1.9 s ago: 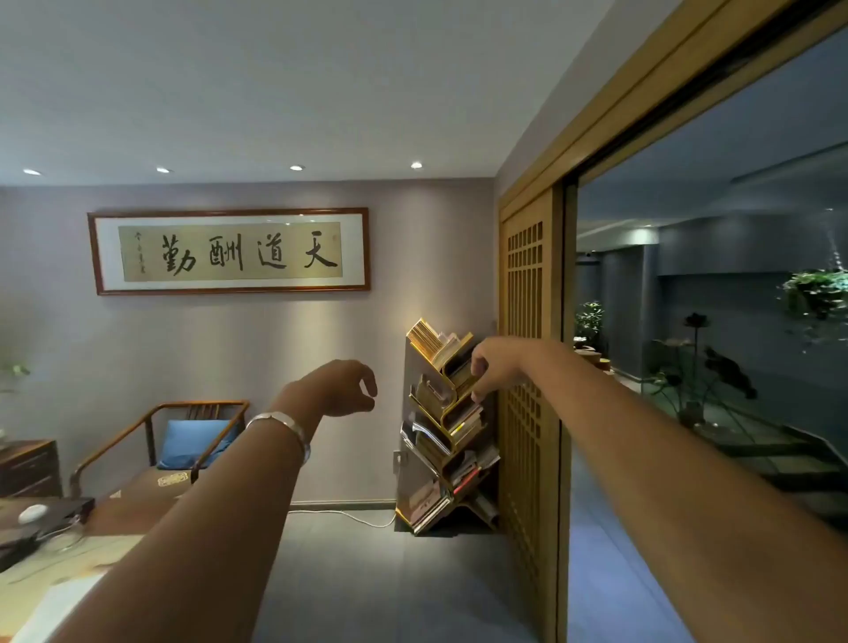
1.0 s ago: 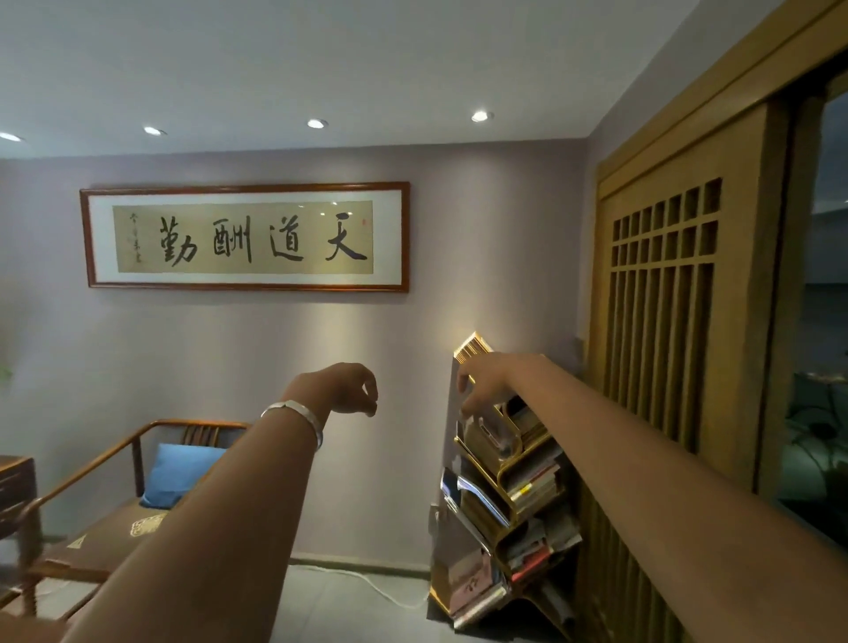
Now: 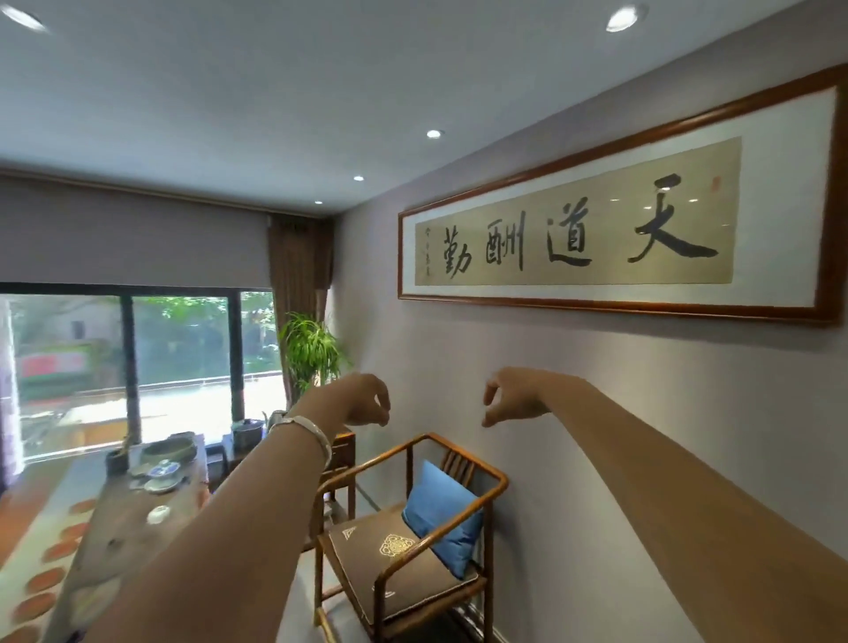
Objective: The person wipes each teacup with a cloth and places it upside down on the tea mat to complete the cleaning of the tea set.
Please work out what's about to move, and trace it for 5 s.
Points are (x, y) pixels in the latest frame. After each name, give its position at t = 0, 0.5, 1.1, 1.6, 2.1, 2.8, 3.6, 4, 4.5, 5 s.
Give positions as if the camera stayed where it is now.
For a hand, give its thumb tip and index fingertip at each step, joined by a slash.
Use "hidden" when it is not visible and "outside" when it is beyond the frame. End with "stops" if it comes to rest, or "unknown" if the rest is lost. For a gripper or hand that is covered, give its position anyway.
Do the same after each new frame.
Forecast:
left hand: (385, 421)/(387, 413) (290, 420)/(287, 417) (250, 383)/(250, 379) (224, 360)/(222, 356) (184, 363)/(179, 361) (56, 399)/(47, 401) (56, 483)/(34, 493) (114, 541)/(95, 556) (158, 562)/(150, 582) (160, 563)/(155, 583)
right hand: (477, 422)/(486, 407) (377, 405)/(377, 396) (323, 365)/(322, 359) (276, 344)/(273, 339) (234, 346)/(229, 341) (112, 374)/(100, 372) (56, 456)/(28, 463) (97, 530)/(76, 547) (119, 584)/(79, 610) (118, 605)/(80, 628)

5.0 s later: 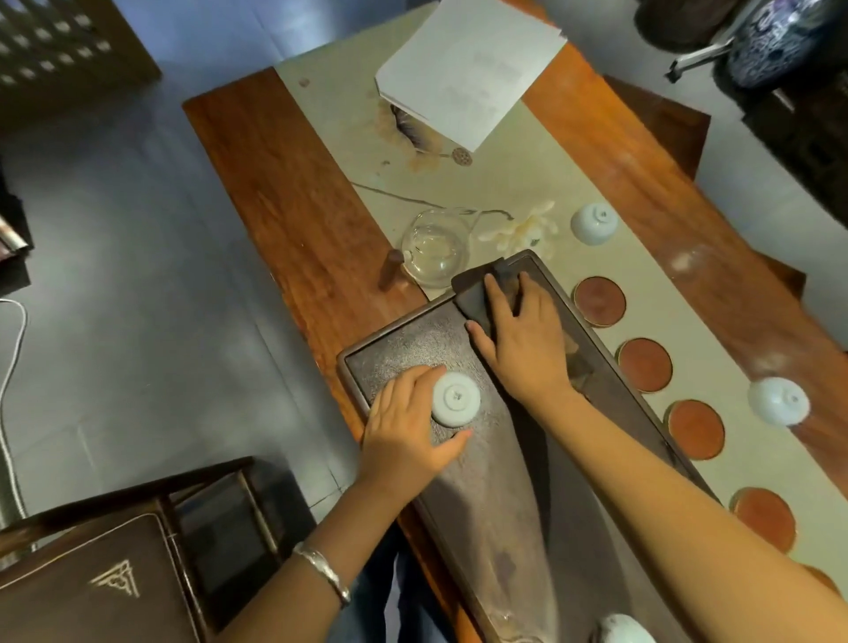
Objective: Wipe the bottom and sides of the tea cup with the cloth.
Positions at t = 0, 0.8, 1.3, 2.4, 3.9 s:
small white tea cup: (454, 399) (452, 408) (577, 510) hidden outside
dark grey-brown tea cloth: (510, 316) (574, 402) (729, 623) outside outside
left hand: (468, 431)/(442, 373) (468, 438)/(449, 376) (585, 581)/(602, 448) unknown
right hand: (472, 320)/(497, 279) (563, 355)/(564, 346) (791, 608)/outside unknown

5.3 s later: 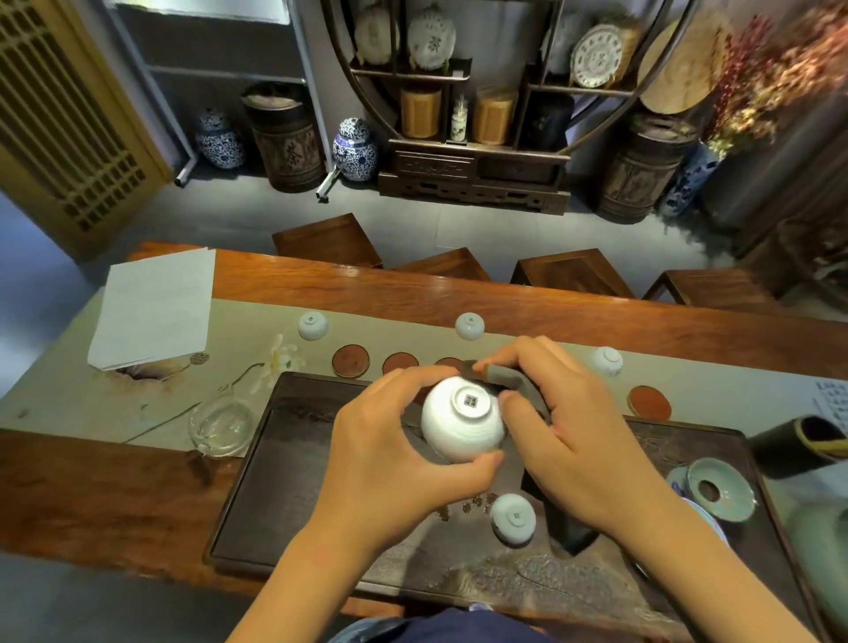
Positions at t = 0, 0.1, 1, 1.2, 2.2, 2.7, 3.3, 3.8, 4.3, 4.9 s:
small white tea cup: (462, 418) (458, 413) (481, 437) (473, 434) (499, 386) (487, 394) (494, 390) (493, 429) (489, 410) (492, 406)
dark grey-brown tea cloth: (533, 431) (535, 432) (556, 464) (567, 473) (540, 457) (534, 467) (535, 469) (570, 489) (557, 475) (554, 480)
left hand: (496, 457)/(467, 378) (498, 449)/(467, 375) (506, 484)/(467, 383) (501, 480)/(462, 391) (517, 430)/(477, 340) (503, 433)/(468, 353) (528, 428)/(475, 344) (511, 459)/(495, 368) (519, 443)/(480, 366) (531, 446)/(483, 367)
right hand: (502, 394)/(481, 384) (507, 408)/(489, 396) (524, 399)/(482, 383) (548, 425)/(504, 399) (534, 367)/(511, 340) (525, 385)/(521, 363) (514, 376)/(509, 362) (499, 410)/(510, 386) (502, 385)/(518, 371) (510, 390)/(515, 372)

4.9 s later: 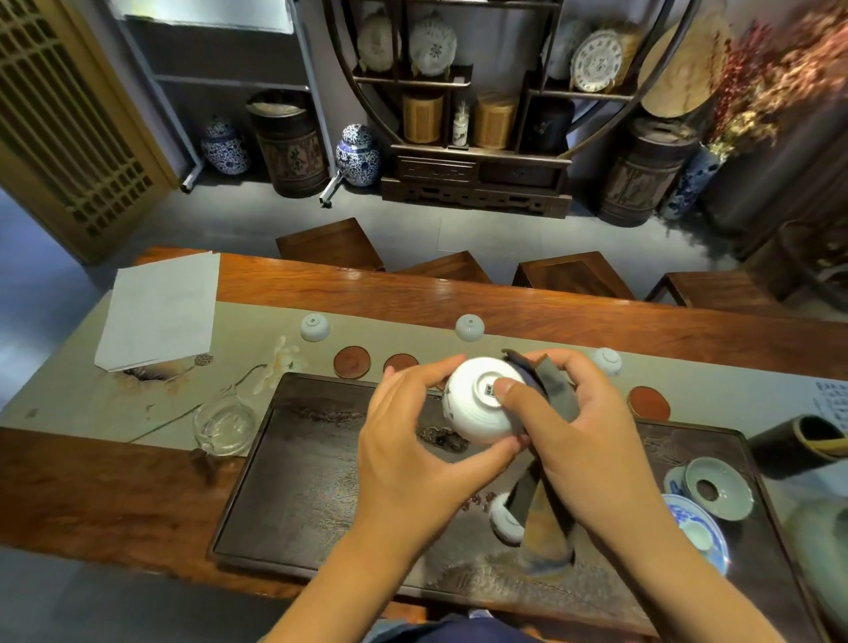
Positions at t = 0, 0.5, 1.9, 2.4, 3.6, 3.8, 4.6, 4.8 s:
small white tea cup: (484, 399) (490, 404) (477, 410) (479, 409) (438, 443) (439, 455) (460, 480) (458, 484)
dark grey-brown tea cloth: (543, 471) (543, 473) (533, 469) (541, 472) (504, 442) (502, 467) (532, 479) (565, 489)
left hand: (521, 437)/(475, 361) (528, 454)/(483, 360) (511, 450)/(457, 373) (510, 457)/(464, 365) (466, 480)/(447, 398) (466, 493)/(447, 410) (490, 521)/(453, 429) (493, 525)/(448, 443)
right hand: (501, 384)/(507, 366) (503, 378)/(506, 369) (486, 391)/(496, 372) (490, 383)/(493, 376) (473, 430)/(462, 418) (473, 449)/(464, 444) (485, 439)/(468, 437) (520, 459)/(501, 466)

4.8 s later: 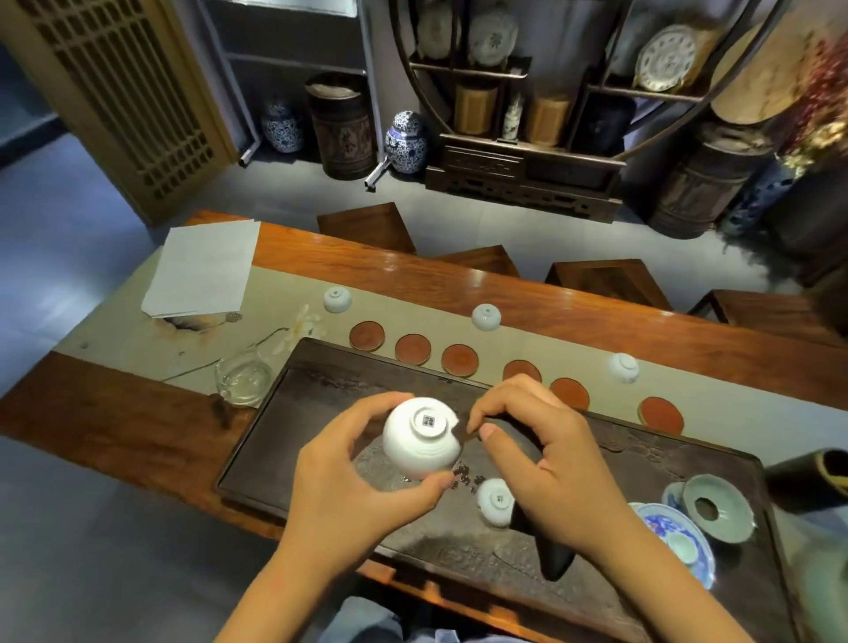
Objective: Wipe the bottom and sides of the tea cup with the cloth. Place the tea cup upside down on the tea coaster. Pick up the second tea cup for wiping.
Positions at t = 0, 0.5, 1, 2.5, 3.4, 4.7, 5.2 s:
small white tea cup: (421, 436) (417, 432) (322, 369) (364, 325) stops
dark grey-brown tea cloth: (523, 457) (548, 449) (412, 371) (398, 300) (431, 359) (624, 534) (605, 490)
small white tea cup: (497, 501) (497, 501) (497, 501) hidden hidden (499, 495) (466, 435)
left hand: (451, 481)/(422, 402) (444, 463)/(409, 397) (342, 396)/(330, 353) (370, 340)/(370, 315) (367, 353)/(376, 332) (507, 525)/(489, 482) (478, 468)/(461, 414)
right hand: (485, 423)/(466, 428) (507, 416)/(495, 422) (393, 345)/(379, 346) (387, 292)/(381, 288) (426, 343)/(446, 329) (600, 511)/(600, 497) (585, 463)/(578, 441)

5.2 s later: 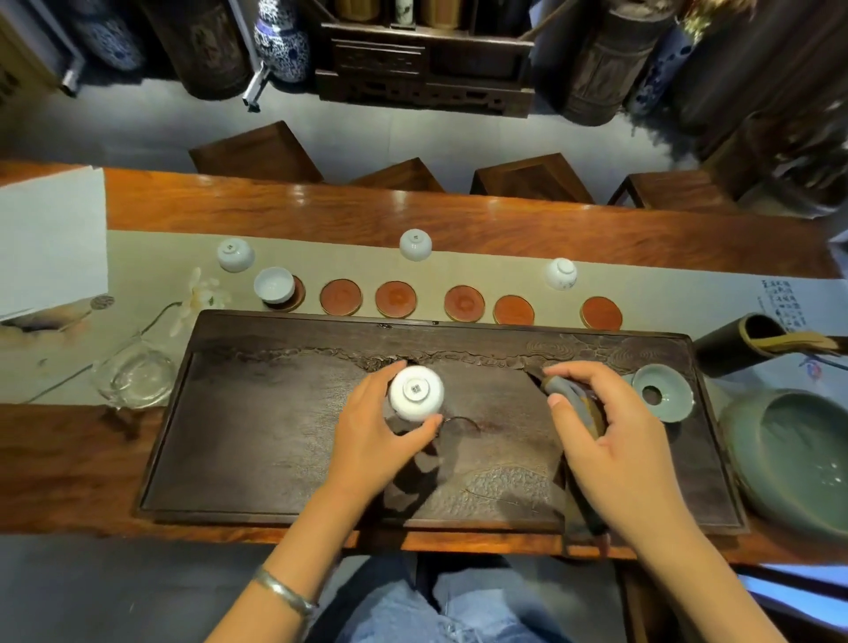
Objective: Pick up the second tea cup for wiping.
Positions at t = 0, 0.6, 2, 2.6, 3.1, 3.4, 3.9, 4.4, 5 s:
dark grey-brown tea cloth: (576, 424) (389, 337) (409, 330) (408, 308) (460, 301) (425, 325) (443, 322) (426, 328) (428, 312)
small white tea cup: (416, 394) (342, 349) (362, 320) (360, 314) (358, 308) (357, 298) (380, 315) (361, 299) (352, 270)
left hand: (436, 419)/(407, 366) (362, 380)/(353, 311) (389, 348)/(395, 289) (387, 342)/(383, 283) (379, 345)/(374, 267) (382, 335)/(374, 255) (401, 347)/(384, 260) (391, 334)/(374, 257) (386, 299)/(370, 238)
right hand: (551, 399)/(541, 377) (358, 335)/(355, 281) (385, 331)/(374, 305) (374, 313)/(361, 287) (434, 292)/(412, 282) (396, 272)/(379, 250) (413, 272)/(393, 254) (404, 277)/(379, 253) (402, 270)/(380, 237)

